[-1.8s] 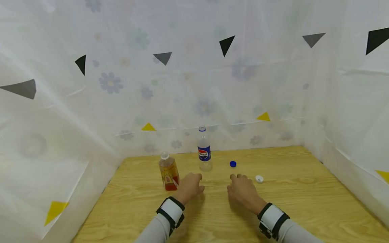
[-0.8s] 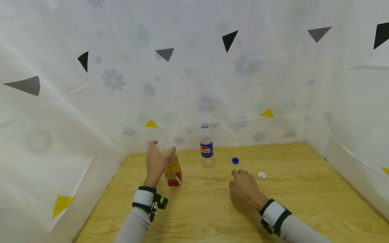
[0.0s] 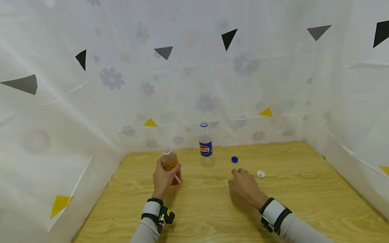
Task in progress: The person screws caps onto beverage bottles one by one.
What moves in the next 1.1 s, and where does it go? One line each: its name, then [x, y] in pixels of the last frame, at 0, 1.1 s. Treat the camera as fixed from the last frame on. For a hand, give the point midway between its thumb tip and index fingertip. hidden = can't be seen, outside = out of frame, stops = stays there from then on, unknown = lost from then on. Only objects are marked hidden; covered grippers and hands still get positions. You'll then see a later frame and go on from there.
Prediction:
iced tea bottle with amber and red label: [171, 167] [190, 164]
left hand: [173, 160] [195, 159]

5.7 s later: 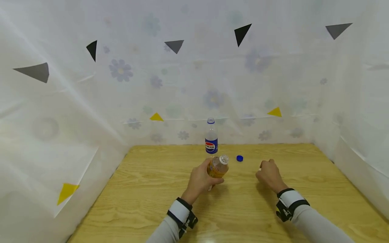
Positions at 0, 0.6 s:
white bottle cap: [260, 169] [236, 150]
right hand: [263, 174] [235, 152]

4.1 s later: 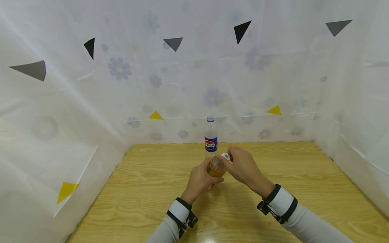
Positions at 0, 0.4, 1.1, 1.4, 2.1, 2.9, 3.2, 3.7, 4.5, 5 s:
right hand: [225, 160] [222, 153] [225, 158] [225, 160] [221, 152] [226, 158] [226, 158] [224, 159] [222, 157] [225, 159]

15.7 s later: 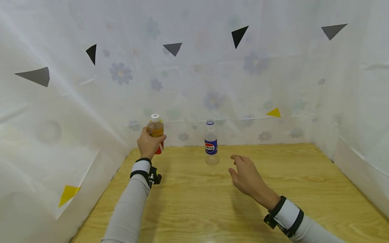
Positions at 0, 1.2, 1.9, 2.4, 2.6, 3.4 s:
iced tea bottle with amber and red label: [156, 135] [151, 158] stops
white bottle cap: [155, 117] [146, 139] [144, 142] [144, 143] [144, 142] hidden
left hand: [160, 131] [153, 154] [152, 156] [152, 156] [152, 157] [151, 128]
right hand: [232, 163] [231, 168] [231, 168] [231, 170] [231, 171] [231, 174]

